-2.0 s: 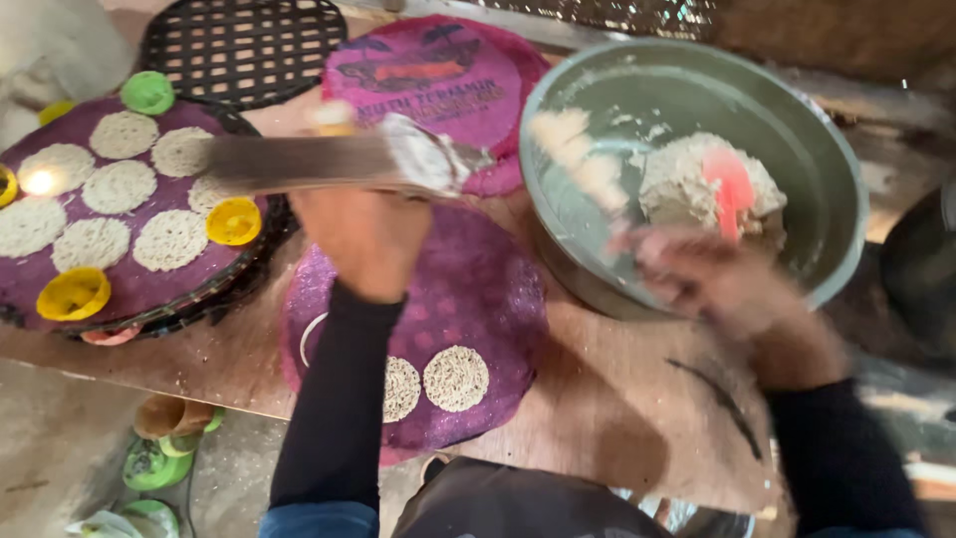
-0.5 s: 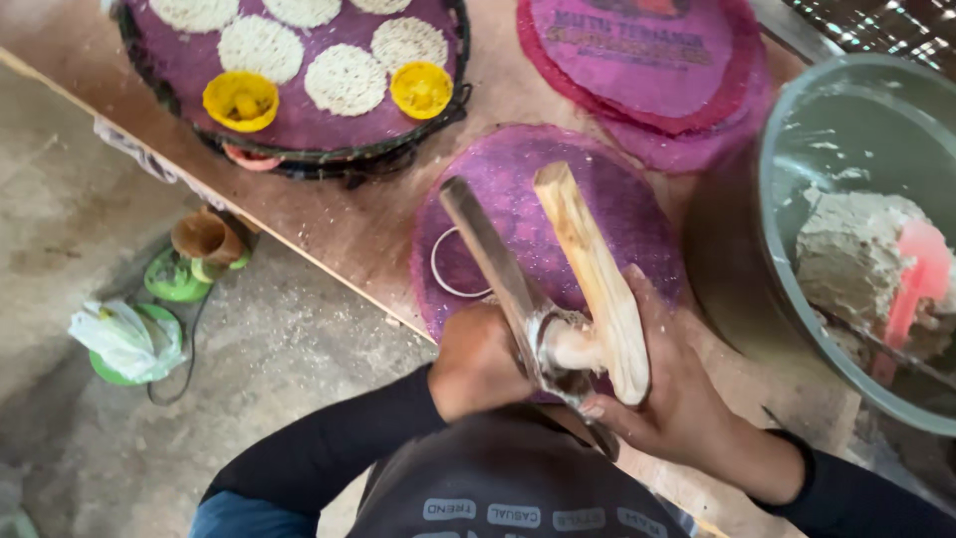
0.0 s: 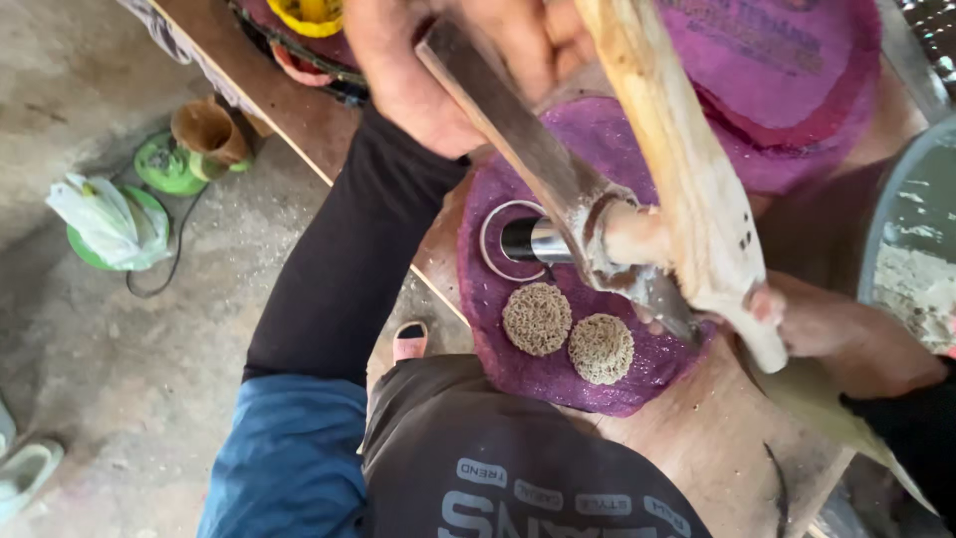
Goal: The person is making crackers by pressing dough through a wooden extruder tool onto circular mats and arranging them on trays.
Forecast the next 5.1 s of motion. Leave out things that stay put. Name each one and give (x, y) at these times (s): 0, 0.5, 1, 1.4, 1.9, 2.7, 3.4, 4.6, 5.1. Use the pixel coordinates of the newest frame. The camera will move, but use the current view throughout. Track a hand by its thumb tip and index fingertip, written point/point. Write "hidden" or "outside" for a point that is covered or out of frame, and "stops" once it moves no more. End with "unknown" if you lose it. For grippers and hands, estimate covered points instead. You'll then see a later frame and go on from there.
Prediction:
dark wooden extruder handle with metal barrel: (597, 239) (540, 238) (562, 245) (519, 200) (519, 207) (500, 146) (409, 131) (591, 240) (610, 261)
light wooden plunger with handle: (702, 232) (613, 227) (626, 224) (581, 202) (576, 206) (583, 138) (496, 109) (640, 239) (645, 242)
white ring mold: (517, 241) (517, 241) (517, 241) (517, 241) (517, 241) (517, 241) (584, 202) (578, 244) (578, 244)
left hand: (448, 30)/(521, 26) (392, 28)/(433, 63) (419, 55)/(454, 72) (430, 107)/(405, 30) (366, 29)/(402, 47) (576, 188)/(567, 113) (512, 162)/(493, 100) (521, 56)/(543, 91) (521, 90)/(533, 113)
right hand: (735, 317)/(701, 301) (674, 267)/(617, 272) (681, 256)/(666, 289) (620, 245)/(613, 255) (621, 250)/(615, 259) (698, 172)/(613, 186) (557, 236)/(579, 168) (663, 265)/(640, 304) (671, 270)/(683, 334)

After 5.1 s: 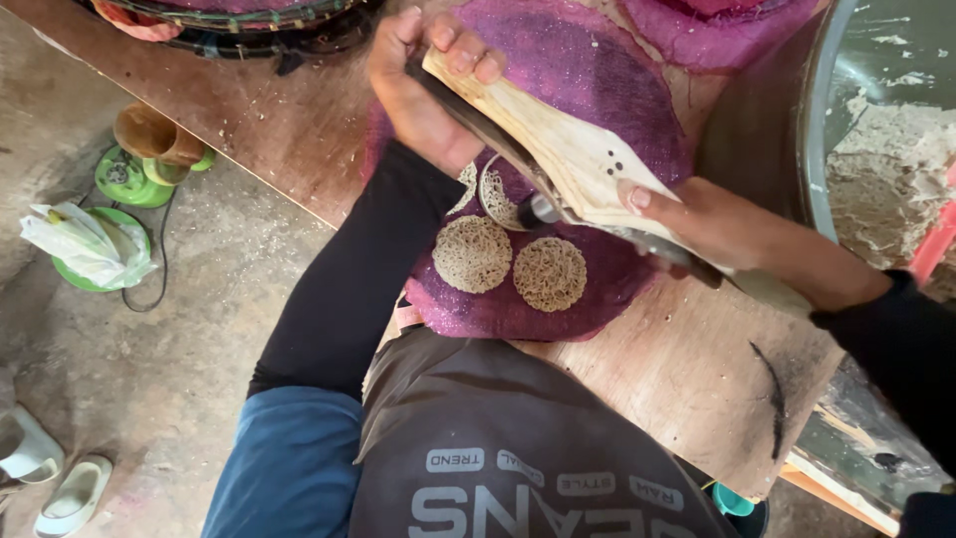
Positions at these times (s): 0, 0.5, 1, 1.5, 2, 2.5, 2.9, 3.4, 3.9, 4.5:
dark wooden extruder handle with metal barrel: (556, 197) (483, 132) (519, 131) (570, 74) (617, 186) (629, 219) (630, 188) (480, 199) (612, 155) (607, 162)
light wooden plunger with handle: (590, 167) (550, 142) (577, 133) (639, 97) (740, 212) outside outside (817, 34) outside (668, 6)
long dark dough knife: hidden hidden (875, 282) (875, 282) (875, 282) (875, 282) (875, 282) (875, 282) (874, 302) outside
left hand: (403, 12)/(425, 39) outside/(371, 7) (425, 9)/outside (529, 142)/(493, 88) (665, 184)/(701, 136) (604, 246)/(637, 195) (627, 271)/(664, 220) (707, 281)/(736, 238) (680, 42)/outside (633, 23)/outside
right hand: (628, 192)/(656, 259) (583, 185)/(617, 206) (610, 176)/(615, 209) (654, 150)/(628, 178) outside outside outside outside (858, 285)/(863, 283) (910, 210)/(899, 208)

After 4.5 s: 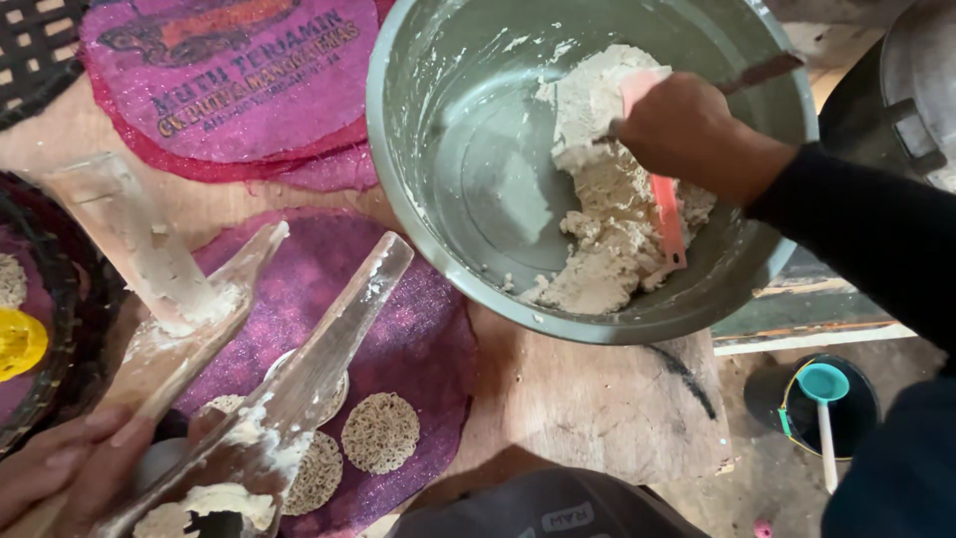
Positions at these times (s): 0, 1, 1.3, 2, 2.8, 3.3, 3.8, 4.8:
dark wooden extruder handle with metal barrel: (224, 486) (397, 226) (548, 139) (607, 177) (613, 166) (579, 122) (445, 13) (316, 472)
light wooden plunger with handle: (187, 329) (233, 132) outside (523, 53) (581, 92) (512, 67) (460, 182) (550, 345)
long dark dough knife: (695, 99) (727, 229) (832, 194) (813, 312) (858, 256) (719, 227) (731, 283) (656, 283)
left hand: (156, 382)/(89, 389) (357, 159)/(344, 143) (540, 75)/(538, 27) (583, 179)/(587, 154) (609, 172)/(596, 149) (619, 129)/(565, 56) (491, 47)/outside (374, 474)/(302, 446)
right hand: (641, 135)/(637, 134) (725, 241)/(710, 211) (842, 217)/(823, 185) (728, 275)/(739, 254) (713, 228)/(724, 207) (719, 246)/(731, 213) (690, 262)/(684, 235) (542, 421)/(490, 305)

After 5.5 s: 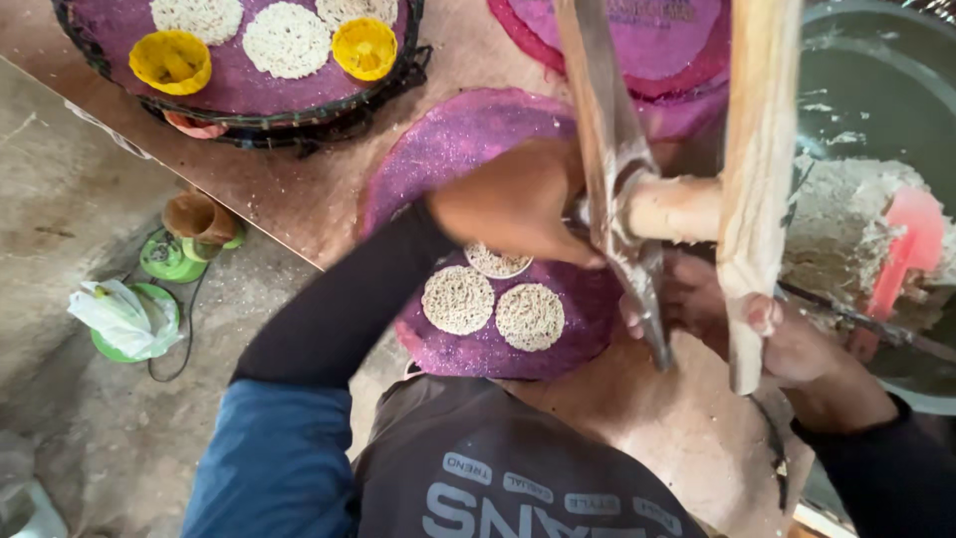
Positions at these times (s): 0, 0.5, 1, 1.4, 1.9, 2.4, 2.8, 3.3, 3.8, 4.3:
dark wooden extruder handle with metal barrel: (620, 206) (581, 232) (552, 229) (562, 228) (592, 211) (513, 163) (501, 163) (482, 159) (549, 230) (813, 365)
light wooden plunger with handle: (747, 209) (655, 209) (609, 216) (614, 214) (670, 204) (597, 141) (574, 143) (557, 139) (621, 244) (924, 453)
white ring mold: (499, 247) (499, 247) (499, 247) (499, 247) (499, 247) (517, 243) (522, 244) (586, 247) (535, 258) (495, 266)
round purple mesh mat: (493, 235) (493, 235) (493, 235) (493, 235) (493, 235) (493, 235) (493, 235) (493, 235) (493, 235) (533, 221)
left hand: (615, 258)/(631, 189) (562, 36)/(586, 50) (496, 42)/(529, 55) (495, 45)/(528, 60) (563, 201)/(580, 150) (573, 189)/(556, 119) (563, 197)/(549, 127) (554, 192)/(544, 137) (590, 261)/(595, 211) (611, 360)/(622, 319)
right hand: (762, 312)/(635, 270) (708, 272)/(630, 288) (644, 264)/(614, 288) (647, 264)/(632, 292) (682, 286)/(654, 274) (518, 285)/(534, 213) (520, 278)/(524, 216) (581, 277)/(588, 227) (731, 338)/(684, 277) (735, 479)/(742, 390)

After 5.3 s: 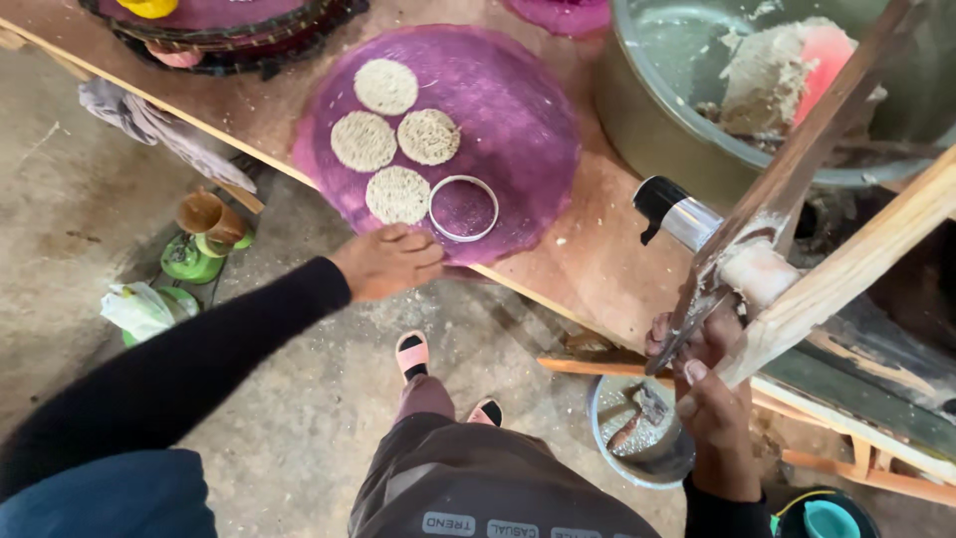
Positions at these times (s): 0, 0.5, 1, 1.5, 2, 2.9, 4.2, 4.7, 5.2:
dark wooden extruder handle with metal barrel: (739, 254) (588, 126) (434, 70) (424, 101) (434, 121) (399, 100) (279, 69) (282, 55) (270, 49)
light wooden plunger with handle: (829, 291) (658, 146) (489, 42) (463, 82) (468, 88) (444, 84) (344, 40) (333, 23) (318, 19)
white ring mold: (463, 208) (463, 208) (463, 208) (463, 208) (463, 208) (463, 208) (442, 181) (436, 173) (494, 133)
round purple mesh mat: (441, 146) (445, 91) (438, 70) stops
left hand: (413, 274)/(438, 263) (368, 168)/(362, 126) outside outside (289, 1)/(314, 10) outside/(284, 3) (385, 81)/(359, 37) (382, 68)/(360, 32) (373, 64)/(353, 27)
right hand: (691, 373)/(685, 305) (548, 235)/(562, 182) (568, 134)/(536, 144) (521, 116)/(520, 174) (523, 109)/(539, 174) (495, 109)/(519, 147) (429, 197)/(450, 107) (432, 200)/(442, 106) (472, 170)/(503, 96)

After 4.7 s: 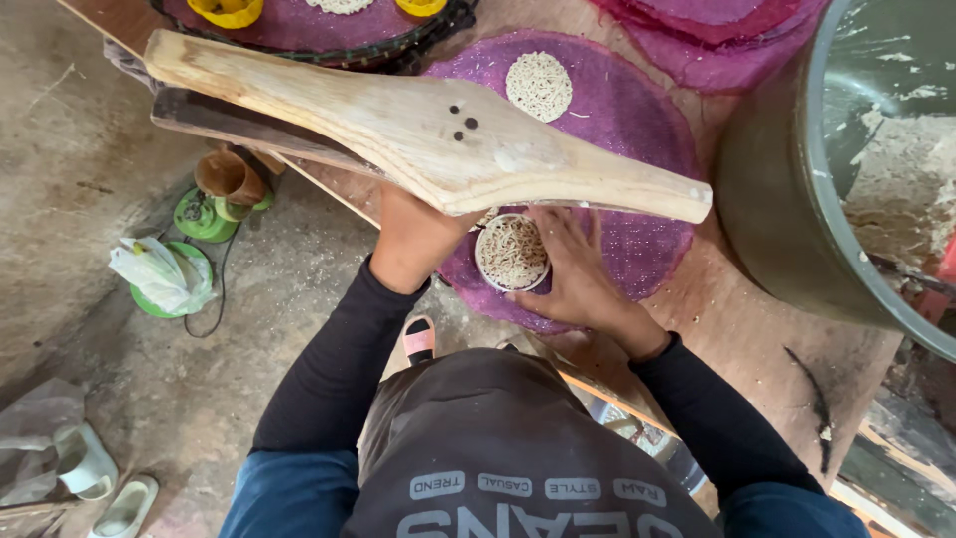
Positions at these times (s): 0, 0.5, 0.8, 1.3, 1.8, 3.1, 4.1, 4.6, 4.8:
dark wooden extruder handle with metal barrel: (388, 176) (375, 169) (380, 178) (586, 227) (567, 235) outside outside outside (924, 118)
light wooden plunger with handle: (448, 142) (430, 136) (462, 153) (665, 238) (820, 264) outside outside outside outside
white ring mold: (512, 253) (589, 232) (581, 239) (581, 239) (581, 239) (581, 239) (581, 239) (581, 239) hidden
long dark dough knife: (919, 276) (919, 276) (919, 276) (919, 276) (919, 276) (919, 276) (919, 276) (919, 276) outside
left hand: (498, 195)/(475, 152) (486, 187)/(467, 144) (505, 197)/(490, 148) (610, 199)/(600, 182) (530, 247)/(555, 221) outside outside outside outside
right hand: (515, 299)/(536, 201) (566, 277)/(608, 199) (608, 233)/(657, 169) outside/(762, 15) (789, 193)/(848, 158) outside outside (881, 255)/(891, 227) (922, 293)/(935, 253)

